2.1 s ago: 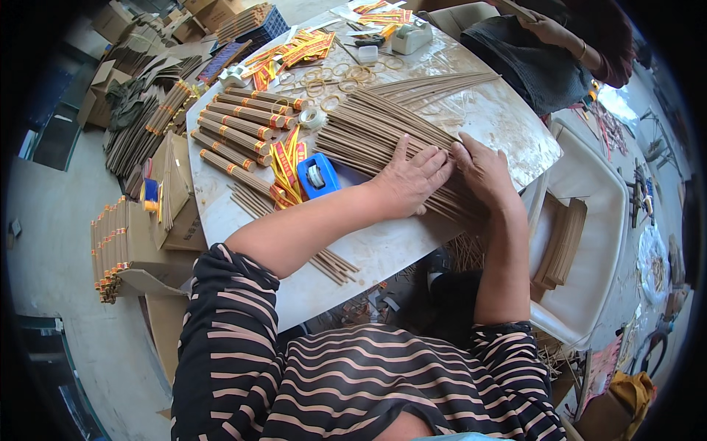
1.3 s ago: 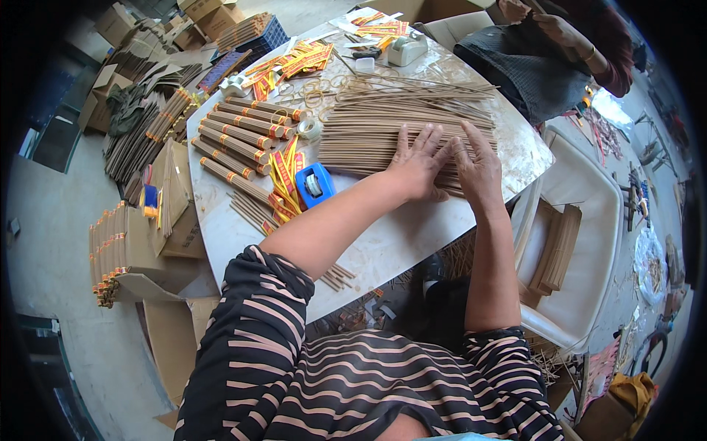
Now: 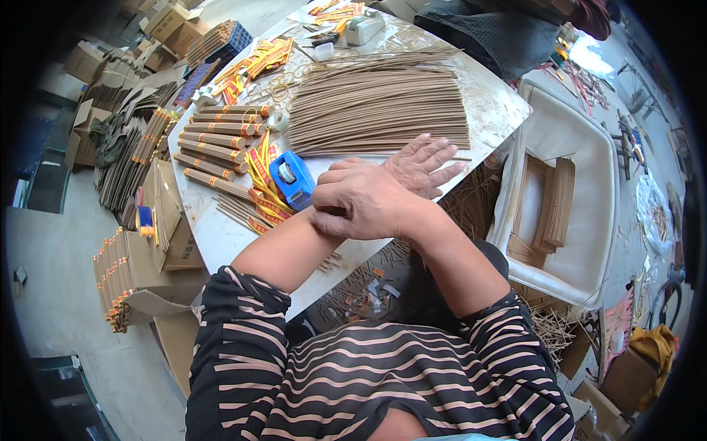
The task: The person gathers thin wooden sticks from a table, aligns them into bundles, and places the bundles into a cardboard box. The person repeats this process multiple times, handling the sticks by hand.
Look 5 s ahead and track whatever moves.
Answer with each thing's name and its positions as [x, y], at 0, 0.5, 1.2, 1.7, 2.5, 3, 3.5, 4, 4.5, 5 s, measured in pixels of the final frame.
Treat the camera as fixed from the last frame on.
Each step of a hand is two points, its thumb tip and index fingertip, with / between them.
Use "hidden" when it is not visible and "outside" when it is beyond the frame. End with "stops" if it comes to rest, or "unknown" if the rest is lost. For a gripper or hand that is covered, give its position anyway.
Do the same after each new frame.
bundle of thin wooden sticks: hidden hidden hidden hidden [375, 125] [370, 114] [245, 288] [182, 281] [189, 272] [170, 268]
left hand: [437, 192]/[462, 164] [430, 201]/[462, 189] [387, 217]/[405, 205] [240, 268]/[224, 245] [246, 272]/[236, 254] [249, 271]/[239, 253] [219, 282]/[226, 244] [180, 297]/[161, 277] [188, 296]/[183, 288] [154, 288]/[159, 286]
right hand: [325, 221]/[323, 209] [343, 193]/[331, 196] [383, 142]/[372, 133] [387, 130]/[372, 111] [387, 134]/[377, 120] [370, 120]/[363, 104] [269, 316]/[271, 305] [218, 306]/[216, 294] [224, 299]/[224, 291] [220, 298]/[224, 288]

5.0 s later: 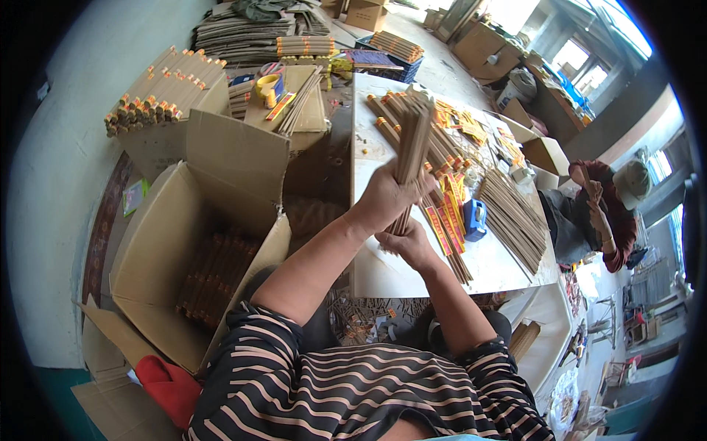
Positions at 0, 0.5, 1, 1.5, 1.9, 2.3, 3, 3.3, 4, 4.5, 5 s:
bundle of thin wooden sticks: [409, 176] [352, 212] [354, 222] [355, 236] [366, 234] [368, 232] [380, 233] [382, 235] [418, 244] [377, 222] [371, 226]
left hand: [431, 180]/[423, 182] [360, 174]/[352, 179] [359, 178]/[354, 185] [344, 168]/[350, 177] [370, 190]/[368, 184] [355, 178]/[371, 179] [365, 185]/[362, 169] [366, 187]/[363, 173] [299, 150]/[294, 139] [390, 193]/[388, 197] [376, 185]/[371, 184]
right hand: [379, 235]/[386, 231] [360, 276]/[364, 263] [358, 285]/[364, 287] [365, 301]/[368, 300] [378, 301]/[370, 298] [380, 300]/[373, 296] [384, 304]/[381, 296] [386, 304]/[382, 295] [413, 300]/[411, 293] [376, 275]/[375, 268] [376, 288]/[380, 285]

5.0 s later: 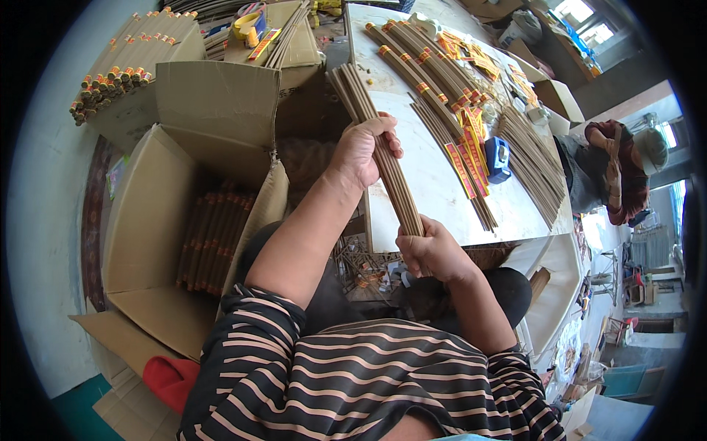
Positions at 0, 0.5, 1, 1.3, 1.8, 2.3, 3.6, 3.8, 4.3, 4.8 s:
bundle of thin wooden sticks: [389, 168] [403, 190] [443, 195] [455, 194] [421, 191] [474, 181] [496, 172] [493, 174] [473, 195] [432, 220]
left hand: [392, 118]/[385, 118] [340, 97]/[321, 90] [348, 108]/[334, 92] [358, 117]/[346, 96] [382, 142]/[389, 111] [332, 97]/[329, 86] [219, 166]/[225, 170] [205, 168]/[221, 168] [262, 205]/[272, 199] [335, 89]/[330, 79]
right hand: [399, 242]/[402, 238] [429, 262]/[433, 259] [443, 265]/[448, 262] [449, 261]/[454, 262] [444, 256]/[451, 251] [452, 255]/[455, 255] [463, 248]/[466, 250] [463, 246]/[465, 248] [448, 262]/[451, 263] [432, 275]/[435, 274]

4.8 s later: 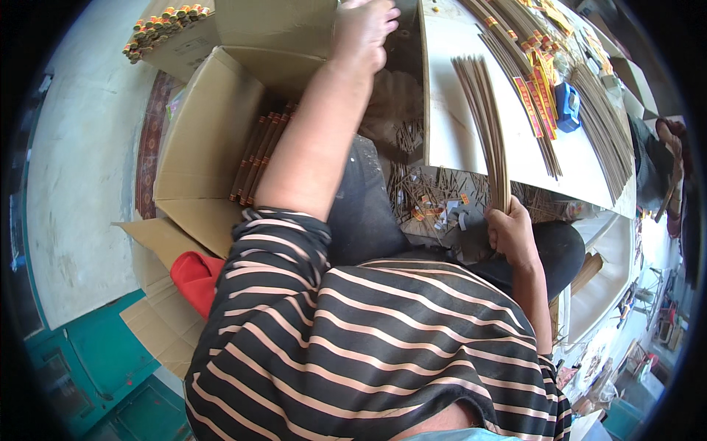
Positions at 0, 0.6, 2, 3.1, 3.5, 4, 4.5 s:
bundle of thin wooden sticks: [495, 149] [502, 142] [482, 119] [481, 127] [479, 127] [471, 119] [541, 65]
left hand: [394, 2]/outside [438, 44]/[437, 40] [465, 51]/[491, 64] [469, 72]/[494, 72] [471, 61]/[487, 70] [471, 66]/[469, 54] [575, 99]/[577, 48]
right hand: [488, 207]/[492, 208] [486, 205]/[489, 205] [495, 184]/[473, 189] [506, 182]/[477, 168] [491, 183]/[471, 176] [473, 188]/[460, 173] [484, 109]/[486, 108]

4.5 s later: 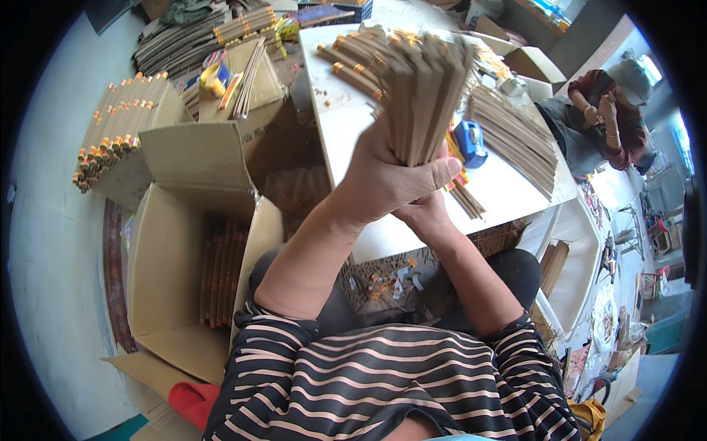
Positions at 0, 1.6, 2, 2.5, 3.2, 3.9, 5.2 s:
bundle of thin wooden sticks: [418, 138] [377, 198] [375, 200] [382, 205] [384, 198] [363, 180] [370, 187]
left hand: [449, 168]/[441, 109] [364, 129]/[363, 150] [362, 128]/[360, 148] [367, 135]/[366, 153] [381, 141]/[377, 160] [347, 129]/[344, 146] [356, 136]/[353, 151]
right hand: [384, 197]/[386, 195] [382, 244]/[390, 244] [378, 248]/[387, 246] [384, 251]/[390, 252] [390, 249]/[395, 246] [442, 180]/[449, 177] [441, 174]/[448, 175]

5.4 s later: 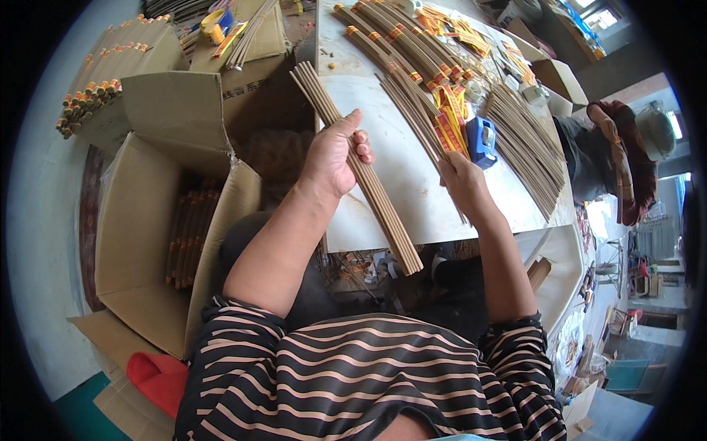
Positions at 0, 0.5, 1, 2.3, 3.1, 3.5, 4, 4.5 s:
bundle of thin wooden sticks: [362, 170] [369, 171] [371, 137] [372, 147] [355, 174] [346, 178] [344, 182] [339, 184]
a few thin wooden sticks: [429, 146] [388, 152] hidden hidden hidden hidden hidden hidden
left hand: [359, 110]/[353, 125] [360, 110]/[377, 122] [399, 105]/[388, 102] [388, 91]/[377, 108] [361, 103]/[349, 116] [348, 106]/[338, 117] [344, 103]/[337, 118] [323, 96]/[316, 110]
right hand: [442, 163]/[442, 169] [399, 180]/[399, 177] [377, 195]/[391, 160] [363, 200]/[379, 197] [349, 231]/[362, 222] [339, 229]/[354, 224] [336, 235]/[349, 233] [344, 231]/[358, 228]

